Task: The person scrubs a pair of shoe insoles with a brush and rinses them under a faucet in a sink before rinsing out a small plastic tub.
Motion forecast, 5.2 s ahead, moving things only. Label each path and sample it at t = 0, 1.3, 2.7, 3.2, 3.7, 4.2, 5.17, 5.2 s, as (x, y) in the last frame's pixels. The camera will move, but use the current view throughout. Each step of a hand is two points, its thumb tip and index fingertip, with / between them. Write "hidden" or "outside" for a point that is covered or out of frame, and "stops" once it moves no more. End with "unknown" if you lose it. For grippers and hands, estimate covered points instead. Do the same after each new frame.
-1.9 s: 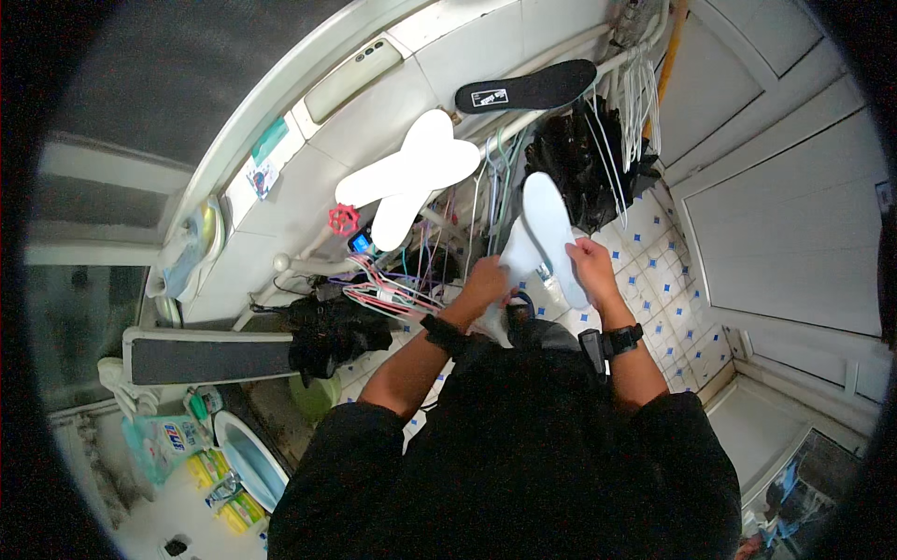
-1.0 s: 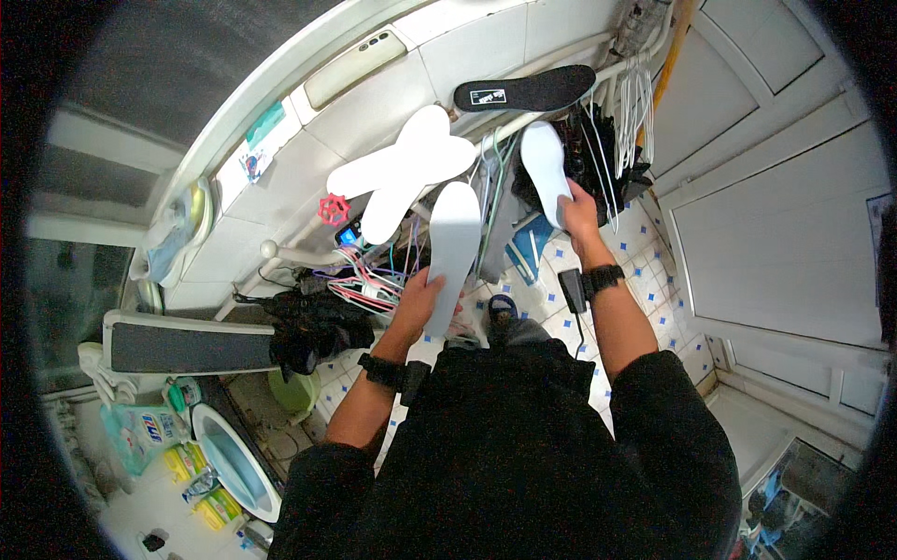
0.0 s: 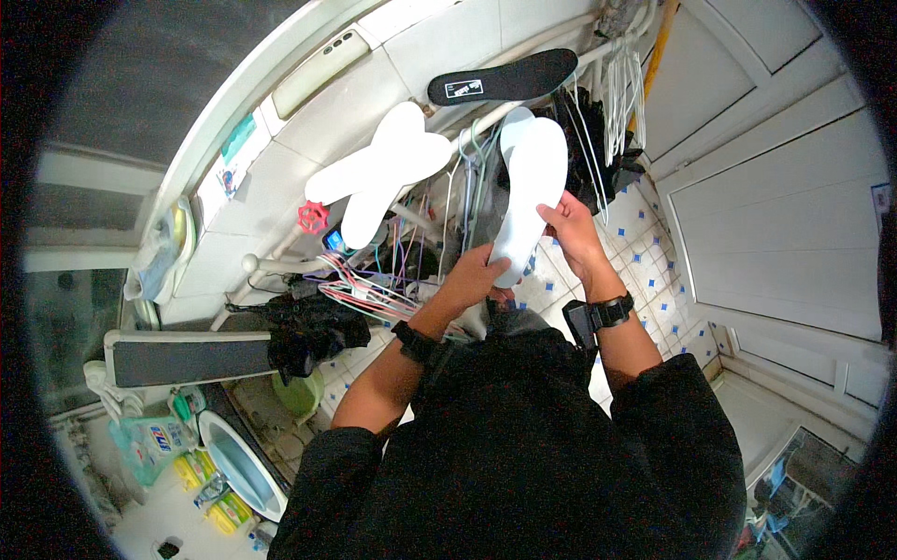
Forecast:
white insole: (530, 196) (545, 200) (531, 158) (524, 163) (524, 163) hidden hidden hidden
black insole with white logo: hidden hidden hidden hidden (242, 482) (242, 482) (262, 468) (261, 467)
left hand: (508, 260)/(513, 260) (485, 190)/(487, 188) (451, 261)/(453, 265) (361, 344)/(371, 337) (336, 460)/(341, 450) (331, 499)/(330, 490) (386, 549)/(384, 543) (385, 548)/(383, 542)
right hand: (539, 209)/(534, 198) (563, 210)/(559, 196) (540, 171)/(545, 159) (470, 233)/(464, 219) (319, 393)/(311, 387) (278, 449)/(275, 447) (253, 444)/(253, 441) (253, 444)/(253, 441)

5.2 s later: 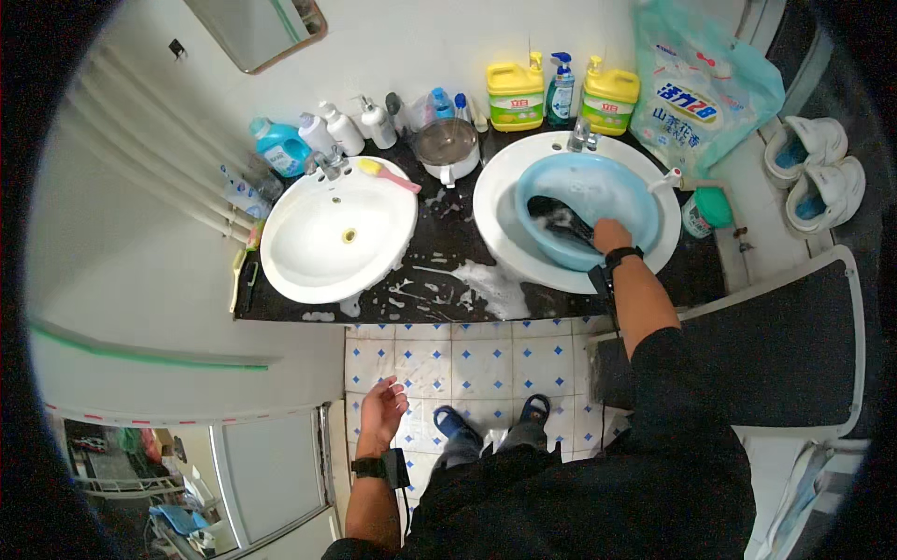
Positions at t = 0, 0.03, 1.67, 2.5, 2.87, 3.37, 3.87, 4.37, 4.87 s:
black insole with white logo: (563, 220) (566, 220) (425, 276) (426, 275) (440, 283) (449, 296) (452, 293) stops
pink scrub brush: (388, 175) (388, 175) (388, 175) (446, 202) (473, 293) (460, 306) (491, 322) (459, 302) (433, 299)
left hand: (386, 380)/(394, 378) (386, 377)/(395, 375) (419, 289)/(426, 281) (411, 290)/(425, 275) (419, 306)/(425, 270) (420, 309)/(438, 275) stops
right hand: (600, 235)/(602, 236) (602, 236)/(603, 237) (443, 263)/(454, 252) (459, 259)/(468, 262) (468, 336)/(484, 328) (459, 346)/(475, 338) (485, 347)/(501, 343) (462, 342)/(476, 333) (442, 341)/(456, 331)

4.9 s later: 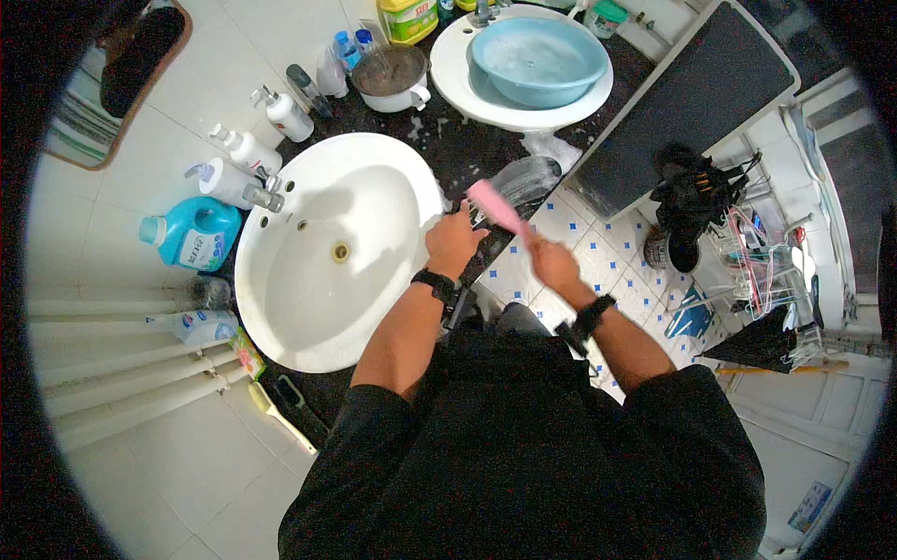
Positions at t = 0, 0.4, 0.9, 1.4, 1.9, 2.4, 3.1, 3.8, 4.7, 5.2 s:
pink scrub brush: (500, 211) (497, 215) (560, 188) (539, 188) (485, 220) (487, 222) (549, 179) (530, 191) (569, 183) (552, 178)
left hand: (483, 236)/(464, 204) (481, 237)/(463, 206) (482, 235)/(462, 205) (479, 236)/(462, 206) (477, 236)/(458, 209) (477, 236)/(457, 207) (474, 225)/(448, 201) (471, 229)/(445, 206) (472, 228)/(450, 218) (471, 229)/(448, 214)
right hand: (533, 242)/(529, 228) (530, 246)/(527, 231) (563, 222)/(562, 208) (553, 226)/(552, 211) (528, 244)/(525, 227) (521, 252)/(515, 230) (558, 217)/(559, 200) (541, 228)/(540, 215) (569, 219)/(572, 201) (562, 211)/(563, 200)

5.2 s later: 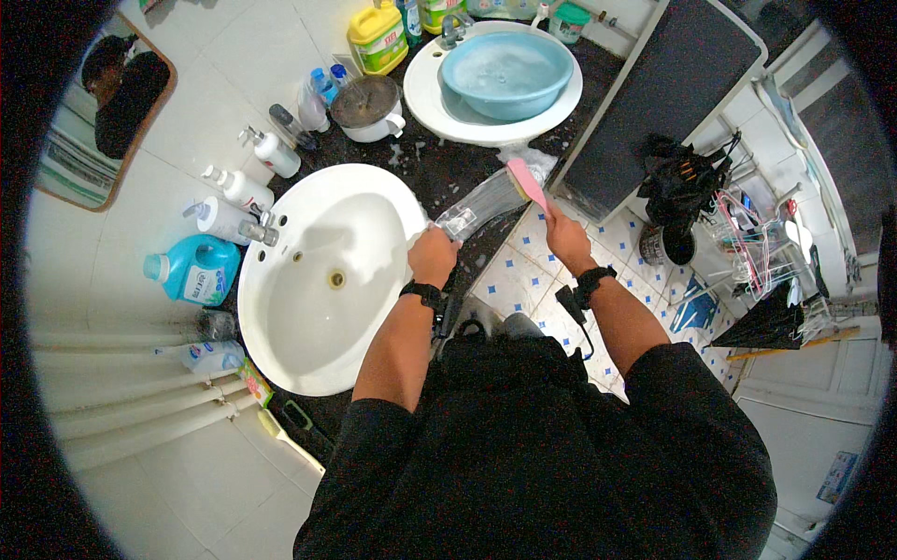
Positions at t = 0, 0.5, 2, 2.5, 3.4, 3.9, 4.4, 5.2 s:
pink scrub brush: (530, 186) (538, 183) (481, 220) (485, 222) (478, 220) (473, 224) (520, 196) (466, 231)
right hand: (544, 218)/(545, 207) (547, 216)/(549, 203) (513, 245)/(512, 227) (516, 245)/(515, 231) (516, 243)/(516, 234) (507, 241)/(507, 236) (538, 232)/(538, 223) (505, 251)/(502, 236)

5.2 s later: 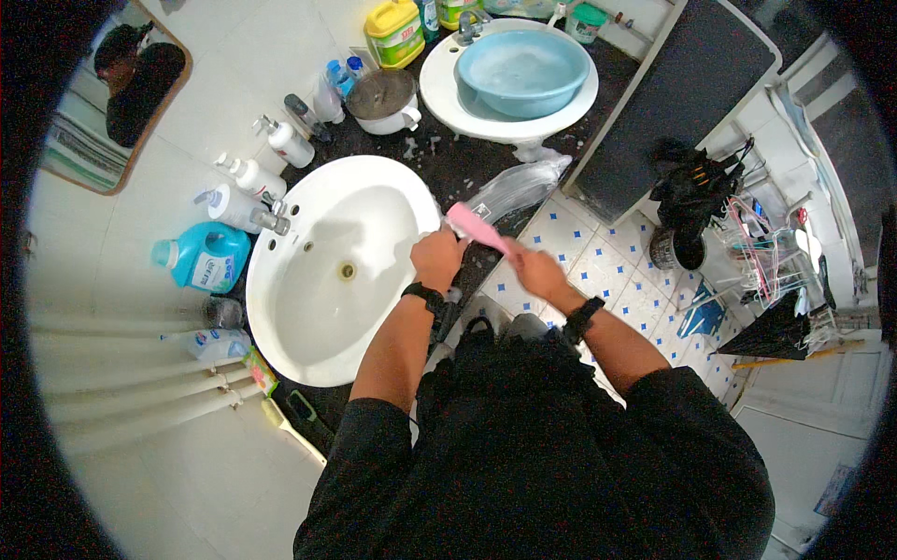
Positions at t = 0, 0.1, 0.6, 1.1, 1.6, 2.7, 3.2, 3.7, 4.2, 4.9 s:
pink scrub brush: (478, 228) (522, 201) (494, 222) (532, 204) (474, 235) (486, 218) (494, 222) (476, 227) (463, 227) (462, 227)
right hand: (516, 249)/(513, 235) (539, 236)/(539, 223) (517, 247)/(516, 225) (537, 244)/(537, 226) (513, 260)/(513, 246) (519, 247)/(516, 230) (525, 250)/(518, 235) (502, 267)/(499, 239) (483, 249)/(475, 219) (486, 241)/(487, 216)

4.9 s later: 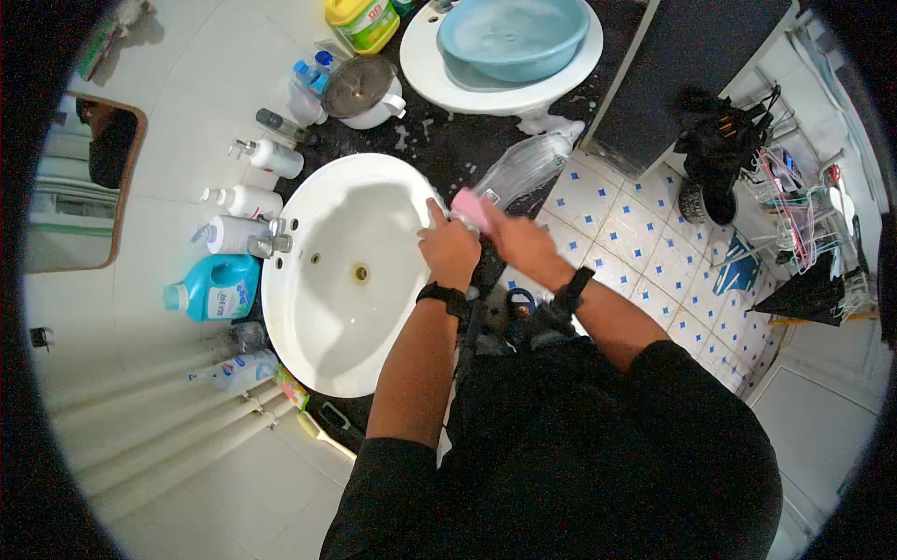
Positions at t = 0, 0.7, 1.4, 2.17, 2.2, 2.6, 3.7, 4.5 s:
pink scrub brush: (475, 211) (566, 150) (523, 176) (523, 170) (509, 181) (529, 163) (520, 169) (473, 211)
right hand: (503, 223)/(501, 195) (572, 169)/(576, 145) (540, 194)/(540, 167) (534, 191)/(541, 164) (520, 204)/(526, 176) (532, 180)/(545, 160) (527, 185)/(532, 161) (485, 235)/(489, 204)

